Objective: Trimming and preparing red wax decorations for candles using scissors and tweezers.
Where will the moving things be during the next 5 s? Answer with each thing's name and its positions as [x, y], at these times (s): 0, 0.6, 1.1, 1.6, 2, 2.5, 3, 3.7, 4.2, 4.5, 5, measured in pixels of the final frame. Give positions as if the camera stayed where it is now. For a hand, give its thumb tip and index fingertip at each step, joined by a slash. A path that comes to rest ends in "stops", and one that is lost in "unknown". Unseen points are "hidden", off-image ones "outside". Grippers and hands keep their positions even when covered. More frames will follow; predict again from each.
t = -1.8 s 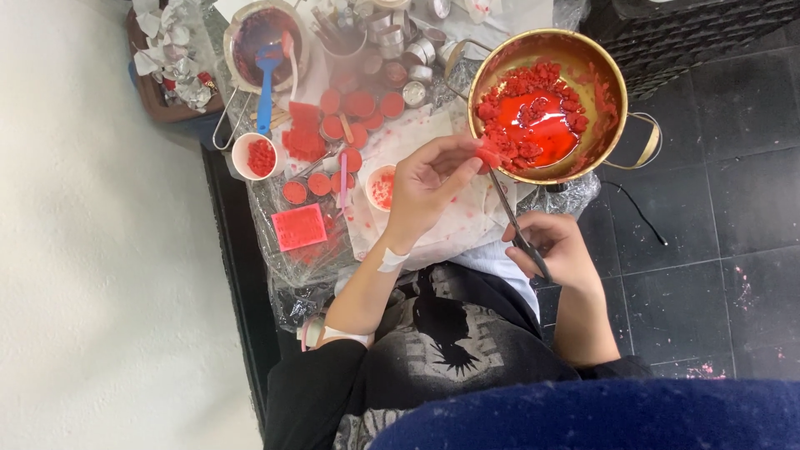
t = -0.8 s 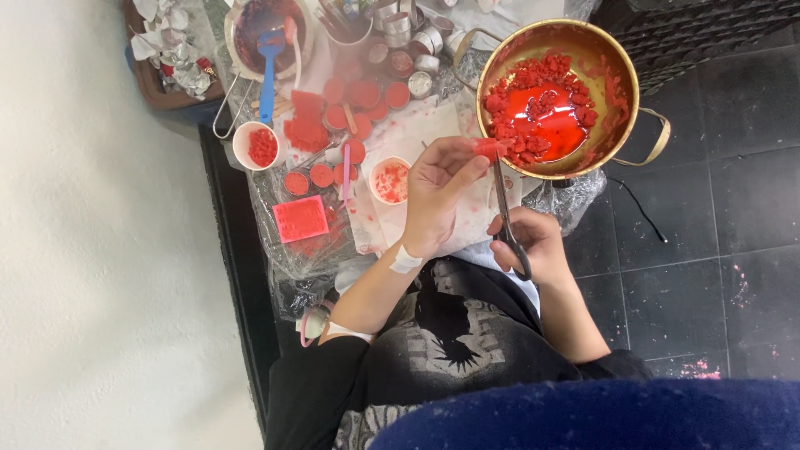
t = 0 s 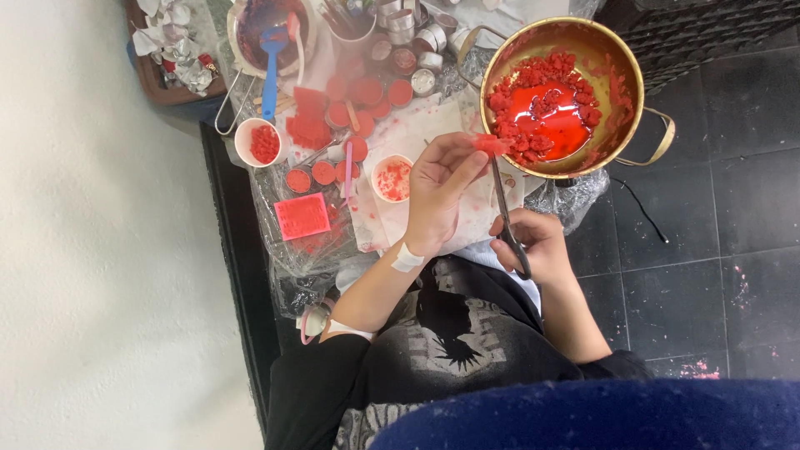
black-handled scissors: [504, 215] [504, 218] [501, 216] [498, 216] [496, 214] [494, 215] [494, 215] [488, 220] [490, 217] stops
larger flat red wax piece: [492, 145] [488, 152] [487, 151] [485, 153] [476, 153] [476, 154] [476, 153] [474, 159] [471, 157] [472, 162] [471, 166]
left hand: [477, 160]/[471, 142] [474, 163]/[478, 137] [475, 164]/[477, 138] [473, 166]/[478, 147] [468, 164]/[460, 143] [465, 164]/[460, 144] [467, 168]/[458, 146] [464, 171]/[457, 151] [461, 165]/[454, 141] [460, 174]/[456, 146] [458, 174]/[457, 144]
right hand: [494, 244]/[495, 234] [493, 245]/[496, 230] [491, 249]/[493, 234] [488, 244]/[494, 234] [484, 240]/[490, 232] [482, 248]/[487, 231] [487, 254]/[488, 233] [498, 264]/[478, 247] [495, 266]/[480, 238] [503, 266]/[482, 244] [494, 262]/[488, 240]

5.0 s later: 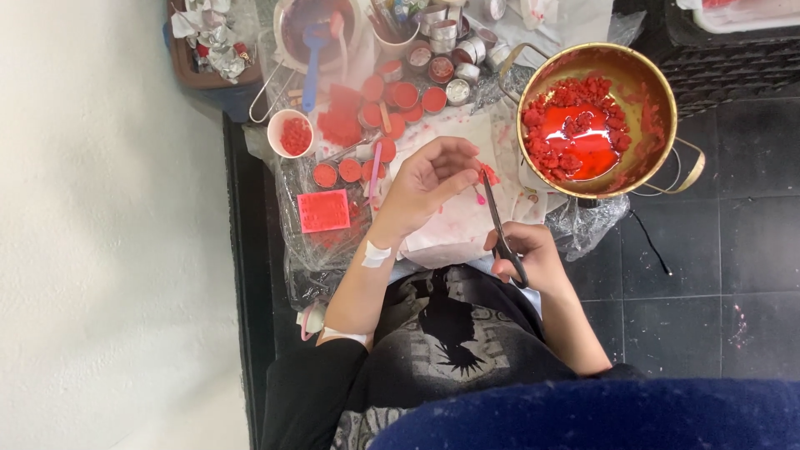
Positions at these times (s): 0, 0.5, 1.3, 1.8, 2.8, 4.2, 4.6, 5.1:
black-handled scissors: [498, 225] [497, 225] [493, 218] [518, 176] [625, 148] [370, 152] stops
larger flat red wax piece: [486, 174] [486, 177] [472, 180] [478, 176] hidden [406, 186] [418, 183] [423, 181]
left hand: [472, 180]/[474, 152] [473, 183]/[473, 150] [467, 175]/[468, 148] [465, 190]/[466, 163] [480, 191]/[482, 177] [414, 185]/[415, 175] [422, 184]/[427, 179] [425, 179]/[435, 175]
right hand: [495, 270]/[490, 249] [493, 274]/[488, 248] [493, 273]/[488, 250] [478, 200]/[499, 182] [613, 162]/[645, 147] [434, 183]/[432, 180] [438, 180]/[436, 178] [443, 176]/[441, 176]

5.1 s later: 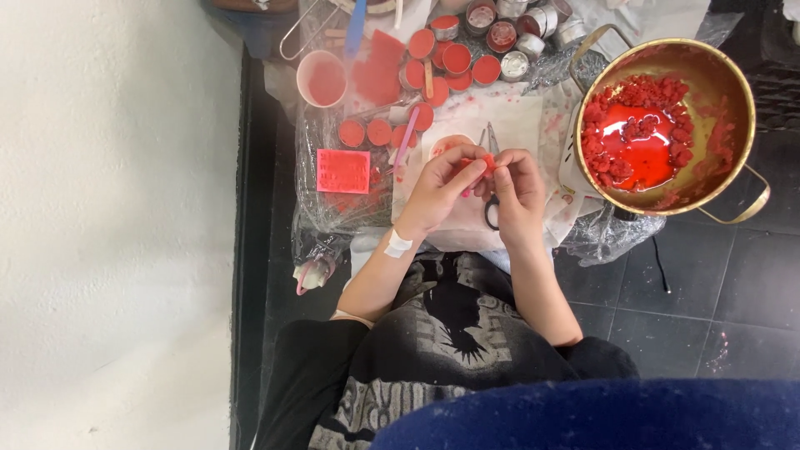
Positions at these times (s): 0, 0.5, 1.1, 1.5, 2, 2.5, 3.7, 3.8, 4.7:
black-handled scissors: [494, 150] [494, 150] [494, 150] [494, 150] [494, 150] [506, 185] [474, 205] stops
larger flat red wax piece: [475, 167] [455, 179] hidden hidden hidden hidden hidden hidden hidden
small red wax decoration: hidden hidden [494, 166] [486, 174] [440, 143] [448, 151] [466, 155] [465, 157] [456, 158]
left hand: [479, 165]/[489, 163] [477, 179]/[480, 170] [437, 145]/[433, 126] [478, 178]/[478, 172] [437, 150]/[439, 134] [447, 154]/[443, 143] [457, 167]/[453, 143] [457, 169]/[453, 145] [448, 167]/[442, 142]
right hand: [499, 167]/[497, 166] [490, 174]/[487, 167] [499, 170]/[498, 163] [492, 175]/[494, 168] [548, 173]/[548, 171] [504, 196]/[516, 188] [468, 252]/[468, 214] [470, 253]/[468, 216] [476, 256]/[471, 224]

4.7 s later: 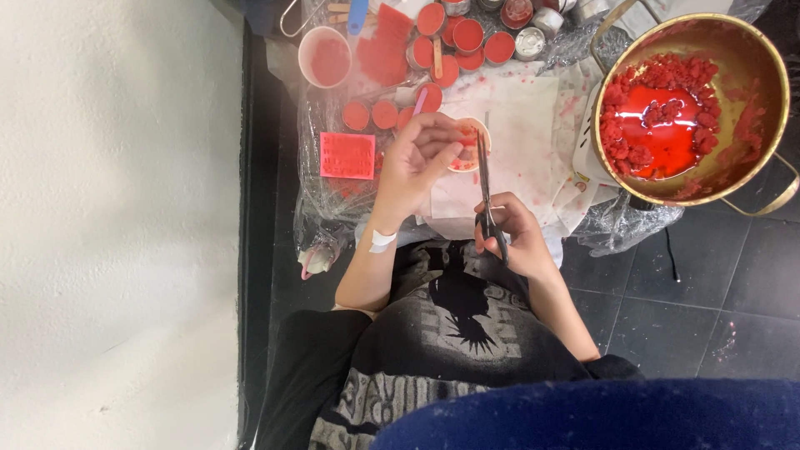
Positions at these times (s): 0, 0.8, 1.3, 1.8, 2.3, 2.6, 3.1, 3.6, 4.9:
small red wax decoration: [466, 143] [449, 136] [448, 137] [453, 140] [464, 138] [462, 140] stops
left hand: [458, 152]/[452, 125] [441, 134]/[446, 125] [440, 134]/[446, 128] [445, 139]/[451, 127] [456, 145]/[450, 129] [455, 146]/[455, 129] [450, 139]/[445, 122] [454, 142]/[448, 122] [452, 144]/[442, 110]

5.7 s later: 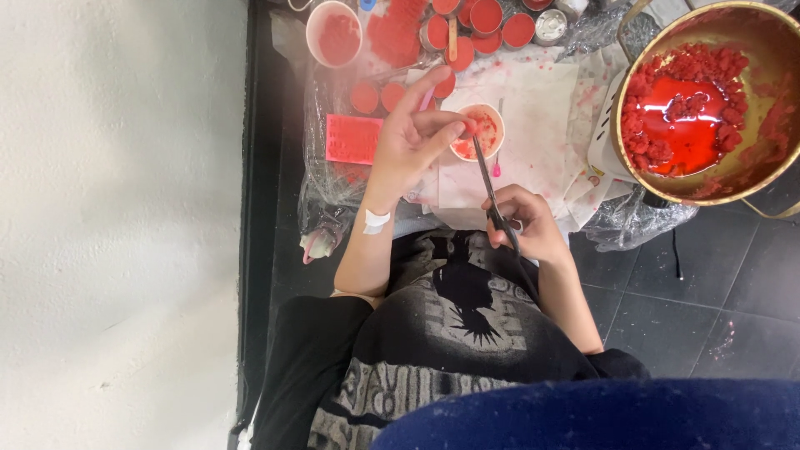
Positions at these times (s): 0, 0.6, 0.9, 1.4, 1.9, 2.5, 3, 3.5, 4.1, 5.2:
larger flat red wax piece: hidden hidden hidden hidden hidden hidden [432, 128] [432, 128] [431, 129] [456, 141]
small red wax decoration: [470, 126] [463, 145] [462, 145] [463, 143] [468, 147] [473, 140] hidden hidden hidden hidden
pink stick tool: [426, 99] [426, 99] [426, 99] [426, 99] [426, 99] [426, 99] [426, 99] [426, 99] [435, 117] [422, 119]
left hand: [458, 129]/[442, 69] [457, 147]/[449, 89] [457, 146]/[455, 92] [457, 145]/[454, 93] [461, 148]/[464, 105] [466, 143]/[467, 102] [425, 116]/[416, 81] [355, 65]/[346, 47] [424, 129]/[421, 121] [446, 137]/[447, 125]
right hand: [491, 239]/[488, 207] [504, 246]/[492, 216] [499, 247]/[488, 219] [502, 248]/[488, 218] [497, 246]/[490, 218] [490, 240]/[491, 212] [482, 226]/[484, 204] [490, 219]/[486, 200] [490, 222]/[485, 199] [479, 248]/[475, 217]

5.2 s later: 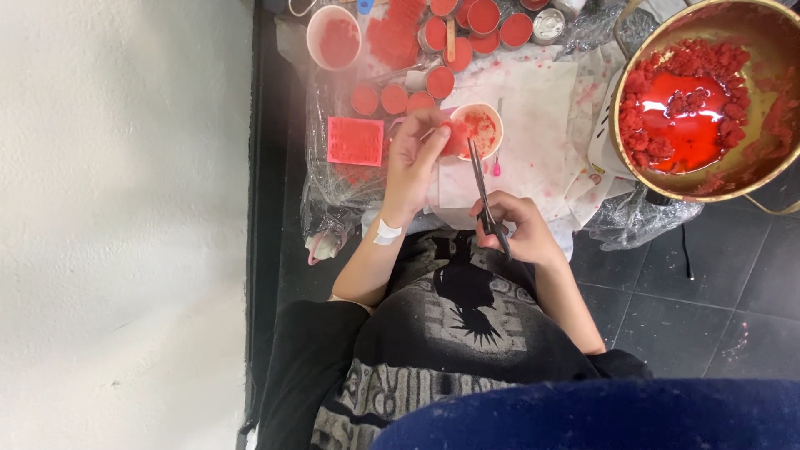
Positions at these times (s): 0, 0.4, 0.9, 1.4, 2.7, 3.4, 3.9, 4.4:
larger flat red wax piece: [455, 138] [459, 139] [472, 148] [472, 150] [440, 138] [460, 134] [473, 120] [468, 142]
left hand: [446, 133]/[446, 122] [452, 136]/[445, 113] [466, 144]/[460, 125] [466, 145]/[461, 127] [459, 143]/[458, 134] [458, 120]/[470, 97] [465, 140]/[464, 124] [459, 158]/[462, 148]
right hand: [480, 244]/[476, 213] [480, 245]/[478, 215] [488, 236]/[475, 209] [488, 235]/[474, 210] [502, 244]/[489, 225] [501, 242]/[489, 223] [492, 234]/[487, 211] [508, 248]/[498, 224]

